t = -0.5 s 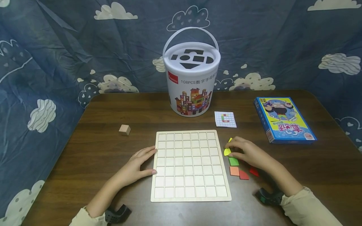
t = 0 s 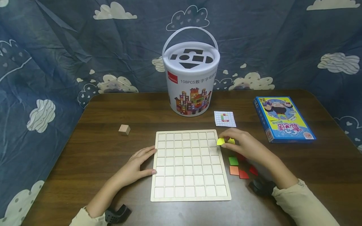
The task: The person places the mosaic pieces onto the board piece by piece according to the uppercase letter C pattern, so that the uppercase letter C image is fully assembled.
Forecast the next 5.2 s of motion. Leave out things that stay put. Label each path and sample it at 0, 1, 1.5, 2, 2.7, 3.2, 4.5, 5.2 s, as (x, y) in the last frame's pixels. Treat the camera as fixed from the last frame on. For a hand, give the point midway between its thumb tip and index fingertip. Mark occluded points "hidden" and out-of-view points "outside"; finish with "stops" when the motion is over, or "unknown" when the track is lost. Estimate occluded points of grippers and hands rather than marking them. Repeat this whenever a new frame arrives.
yellow quarter-circle tile: (221, 142) (179, 143) stops
red square tile: (241, 157) (241, 157) (241, 157) (241, 157) (241, 157) (241, 157) (223, 145) (189, 136)
right hand: (225, 142) (183, 141) (182, 144) (183, 144) (212, 136) (235, 150) (226, 146) (194, 136)

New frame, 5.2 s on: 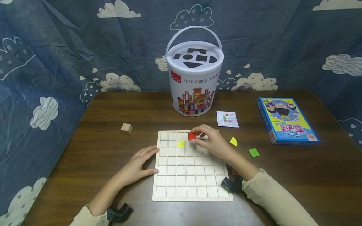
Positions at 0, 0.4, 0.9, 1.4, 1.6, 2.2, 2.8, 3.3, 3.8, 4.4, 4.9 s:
red square tile: (192, 136) (191, 143) stops
yellow quarter-circle tile: (234, 142) (234, 142) (234, 142) (234, 142) (234, 142) (234, 142) (234, 143) (224, 133) (202, 128) (199, 142) (197, 143)
right hand: (196, 136) (195, 142) (194, 142) (199, 140) (210, 136) (234, 140) (236, 142) (227, 133) (206, 129) (201, 141) (201, 143)

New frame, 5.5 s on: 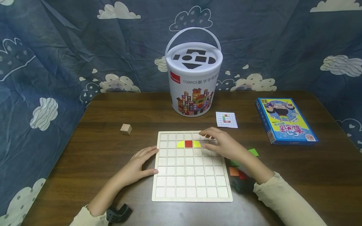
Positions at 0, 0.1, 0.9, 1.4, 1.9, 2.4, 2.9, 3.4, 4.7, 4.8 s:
green square tile: (234, 164) (234, 164) (234, 164) (234, 160) (234, 158) (229, 149) (193, 143) (184, 151) (180, 152) (180, 152)
right hand: (206, 140) (210, 139) (236, 159) (238, 158) (238, 158) (232, 149) (198, 144) (188, 151) (190, 150) (193, 148)

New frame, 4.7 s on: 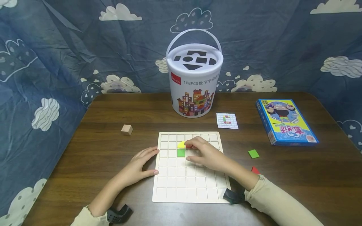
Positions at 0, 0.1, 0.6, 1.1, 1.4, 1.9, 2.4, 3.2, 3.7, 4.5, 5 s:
green square tile: (253, 154) (253, 154) (253, 154) (253, 154) (253, 156) (252, 154) (232, 148) (185, 162) (183, 161) stops
right hand: (190, 151) (194, 149) (229, 147) (252, 152) (255, 154) (254, 153) (235, 149) (189, 162) (187, 162) (188, 163) (213, 159)

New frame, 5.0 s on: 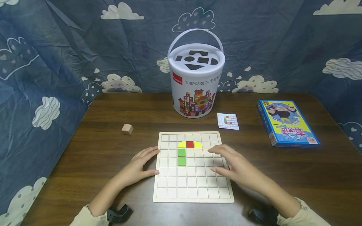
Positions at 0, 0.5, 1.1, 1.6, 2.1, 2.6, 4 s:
red quarter-circle tile: (244, 177) (244, 177) (244, 176) (230, 171) (208, 170) (188, 170) (182, 171)
right hand: (214, 159) (242, 169) (244, 174) (231, 171) (209, 170) (193, 169) (186, 171)

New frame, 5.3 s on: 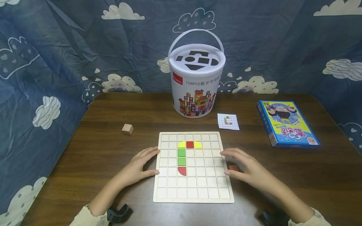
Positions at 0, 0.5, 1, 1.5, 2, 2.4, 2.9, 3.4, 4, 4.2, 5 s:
orange square tile: (234, 168) (234, 168) (234, 166) (209, 166) (194, 171) stops
right hand: (226, 162) (235, 167) (235, 165) (212, 166) (197, 171) (196, 170) (197, 170) (228, 165) (256, 173) (257, 174) unknown

